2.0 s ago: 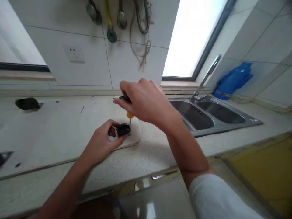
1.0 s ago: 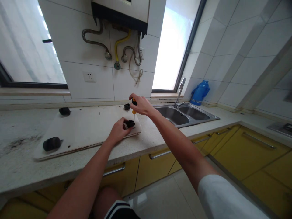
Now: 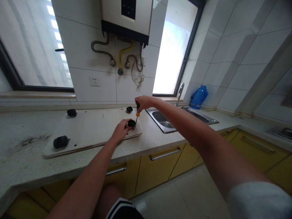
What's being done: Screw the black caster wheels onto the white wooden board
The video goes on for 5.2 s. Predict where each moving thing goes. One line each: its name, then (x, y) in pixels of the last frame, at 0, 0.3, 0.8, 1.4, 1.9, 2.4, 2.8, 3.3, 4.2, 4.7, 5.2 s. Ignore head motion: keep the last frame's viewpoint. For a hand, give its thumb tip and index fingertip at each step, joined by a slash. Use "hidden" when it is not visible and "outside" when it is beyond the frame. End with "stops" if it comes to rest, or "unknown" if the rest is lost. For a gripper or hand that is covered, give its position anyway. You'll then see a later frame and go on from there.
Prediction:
yellow and black screwdriver: (138, 113) (138, 111) (136, 112) (135, 111) (135, 110) (134, 111) (134, 111) (136, 111) (140, 109) (149, 115) (150, 114)
left hand: (130, 127)/(132, 120) (131, 127)/(131, 121) (133, 129)/(131, 124) (133, 129)/(133, 124) (135, 128)/(133, 124) (135, 128)/(133, 125) (135, 128)/(133, 125) (135, 128)/(133, 125) (135, 127)/(134, 123) (134, 127)/(133, 123) (103, 114)/(103, 111)
right hand: (135, 114)/(137, 106) (135, 113)/(136, 105) (133, 113)/(135, 105) (132, 112)/(134, 105) (129, 102)/(131, 103) (132, 100)/(132, 101) (130, 101)/(133, 102) (132, 100)/(135, 102) (146, 100)/(141, 103) (154, 105)/(153, 111) (155, 109)/(149, 112)

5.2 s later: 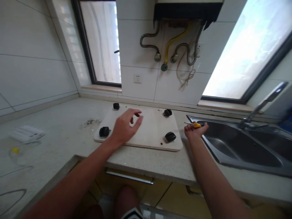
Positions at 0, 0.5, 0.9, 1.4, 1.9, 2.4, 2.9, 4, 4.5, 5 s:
yellow and black screwdriver: (195, 125) (188, 117) (180, 112) (180, 114) (174, 116) (175, 117) (190, 112) (196, 127) (196, 127) (194, 128)
small metal screw: hidden hidden hidden (154, 101) (154, 107) (155, 109) (170, 98) (179, 138) stops
left hand: (140, 117)/(140, 112) (93, 122)/(90, 123) (97, 114)/(91, 119) (153, 102)/(150, 100) (155, 107)/(152, 106) (157, 109)/(154, 108) (171, 125)/(170, 118) (170, 141)/(175, 137) stops
right hand: (206, 120)/(196, 123) (196, 114)/(189, 116) (186, 115)/(185, 112) (187, 115)/(184, 114) (181, 115)/(178, 116) (181, 116)/(180, 116) (199, 111)/(195, 115) (203, 113)/(199, 122) (202, 114)/(199, 123) (198, 116)/(198, 125)

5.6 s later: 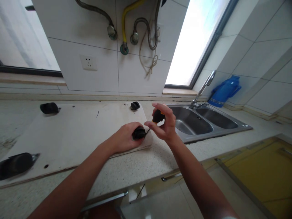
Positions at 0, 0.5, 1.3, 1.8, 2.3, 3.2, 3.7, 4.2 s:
yellow and black screwdriver: (156, 119) (153, 126) (155, 130) (156, 126) (155, 124) (148, 122) stops
black caster wheel: (139, 133) (137, 133) (137, 133) (137, 133) (138, 133) (142, 131) (143, 129) (141, 128)
left hand: (141, 138)/(143, 133) (141, 137)/(143, 134) (139, 139)/(144, 134) (139, 139)/(144, 133) (139, 139)/(143, 131) (152, 131)/(150, 127) (151, 128)/(152, 127) (149, 128)/(151, 127)
right hand: (151, 119)/(155, 103) (152, 120)/(150, 104) (148, 121)/(158, 120) (154, 128)/(156, 117) (157, 129)/(156, 119) (148, 129)/(154, 120) (155, 124)/(153, 115) (145, 116)/(157, 112)

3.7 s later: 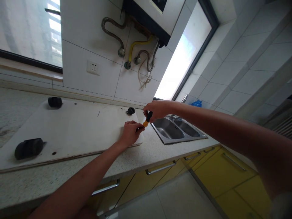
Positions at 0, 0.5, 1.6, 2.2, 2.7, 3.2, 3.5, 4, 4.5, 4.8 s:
yellow and black screwdriver: (146, 122) (146, 123) (146, 123) (146, 123) (157, 103) (147, 113) (149, 117) (151, 119) (153, 117) (150, 116)
left hand: (144, 129)/(145, 129) (143, 129)/(144, 128) (143, 130)/(143, 130) (142, 130)/(144, 130) (137, 137)/(138, 127) (135, 137)/(136, 131) stops
right hand: (150, 125)/(148, 119) (144, 118)/(152, 117) (147, 118)/(150, 114) (144, 120)/(150, 116) (160, 100)/(160, 103) (152, 113)/(151, 114) (147, 115)/(148, 117) (144, 115)/(148, 115) (150, 113)/(151, 115) (148, 113)/(147, 115)

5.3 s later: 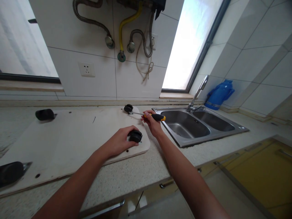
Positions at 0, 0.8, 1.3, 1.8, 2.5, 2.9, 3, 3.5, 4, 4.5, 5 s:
yellow and black screwdriver: (150, 116) (160, 115) (160, 117) (158, 117) (157, 117) (158, 116) (159, 116) (153, 115) (151, 117) (153, 116) (159, 106)
small metal screw: hidden hidden hidden hidden hidden (19, 111) (46, 112) (125, 115) (127, 117) (129, 119) (133, 132)
left hand: (139, 143)/(139, 134) (139, 145)/(140, 135) (140, 146)/(139, 132) outside outside (28, 111)/(13, 108) (75, 105)/(67, 102) (126, 117)/(122, 114) (128, 118)/(125, 115) (130, 120)/(127, 117) (137, 148)/(144, 131)
right hand: (145, 112)/(145, 113) (156, 109)/(155, 112) (159, 110)/(157, 114) (155, 110)/(154, 113) (154, 110)/(154, 114) (157, 110)/(156, 112) (158, 109)/(157, 112) (151, 110)/(150, 113) (148, 112)/(148, 116) (150, 110)/(148, 115) (157, 92)/(155, 107)

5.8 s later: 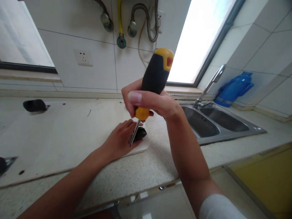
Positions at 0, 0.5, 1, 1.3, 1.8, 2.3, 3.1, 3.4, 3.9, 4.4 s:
yellow and black screwdriver: (148, 96) (143, 99) (128, 106) (126, 108) (126, 108) (127, 109) (133, 110) (133, 111) (132, 109) (137, 112)
small metal screw: (130, 145) (131, 138) (132, 137) (130, 136) hidden hidden hidden hidden (132, 137) hidden
left hand: (141, 140)/(144, 126) (141, 140)/(142, 123) (139, 141)/(140, 132) (140, 141)/(140, 133) (141, 141)/(139, 132) (142, 140)/(140, 134) (140, 141)/(140, 131) (140, 141)/(141, 131) (137, 135)/(137, 127) (137, 128)/(137, 125)
right hand: (117, 95)/(137, 114) (117, 114)/(136, 111) (122, 120)/(126, 113) (121, 123)/(124, 114) (122, 122)/(125, 115) (124, 124)/(126, 117) (130, 127)/(129, 120) (131, 127)/(127, 120) (126, 124)/(129, 120) (127, 107)/(136, 102)

